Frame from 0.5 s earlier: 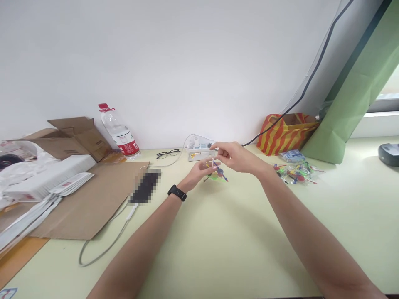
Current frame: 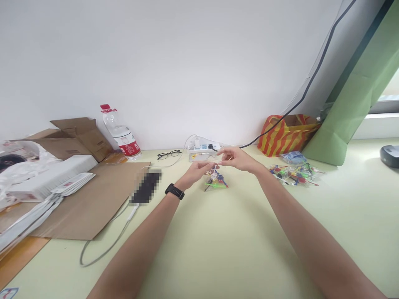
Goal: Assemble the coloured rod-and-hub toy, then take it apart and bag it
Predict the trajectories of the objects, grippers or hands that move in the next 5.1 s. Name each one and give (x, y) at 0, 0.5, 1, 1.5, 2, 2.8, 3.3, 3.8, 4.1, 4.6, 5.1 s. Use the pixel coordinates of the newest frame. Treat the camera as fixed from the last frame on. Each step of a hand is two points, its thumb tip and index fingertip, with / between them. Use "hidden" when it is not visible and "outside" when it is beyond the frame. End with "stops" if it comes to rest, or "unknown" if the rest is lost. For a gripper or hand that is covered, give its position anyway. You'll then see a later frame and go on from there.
clear plastic bag of coloured toy pieces: (216, 177) (214, 173) (210, 167) (209, 165) (207, 166) (207, 168) (208, 165) (208, 167) (209, 168) (211, 169) (214, 166)
left hand: (215, 164)/(219, 167) (208, 160)/(209, 157) (200, 153)/(203, 150) (205, 152)/(203, 149) (208, 155)/(208, 150) (207, 153)/(204, 154) (203, 150)/(205, 148) (208, 154)/(207, 150) (210, 153)/(210, 148) (209, 152)/(207, 153) (212, 155)/(211, 148)
right hand: (219, 165)/(217, 157) (219, 161)/(221, 162) (222, 152)/(218, 150) (220, 151)/(218, 149) (213, 154)/(214, 156) (216, 152)/(215, 154) (218, 149)/(215, 147) (217, 151)/(215, 148) (213, 154)/(213, 157) (216, 153)/(217, 156) (217, 149)/(218, 152)

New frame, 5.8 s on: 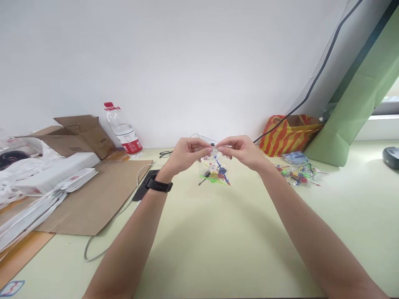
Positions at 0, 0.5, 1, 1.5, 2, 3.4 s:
left hand: (214, 151)/(213, 152) (209, 156)/(210, 154) (214, 159)/(214, 153) (210, 156)/(209, 157) (212, 157)/(210, 158) (213, 154)/(214, 149)
right hand: (220, 151)/(216, 150) (222, 156)/(217, 152) (217, 157)/(215, 157) (217, 157)/(219, 160) (217, 158)/(217, 160) (216, 154)/(215, 155)

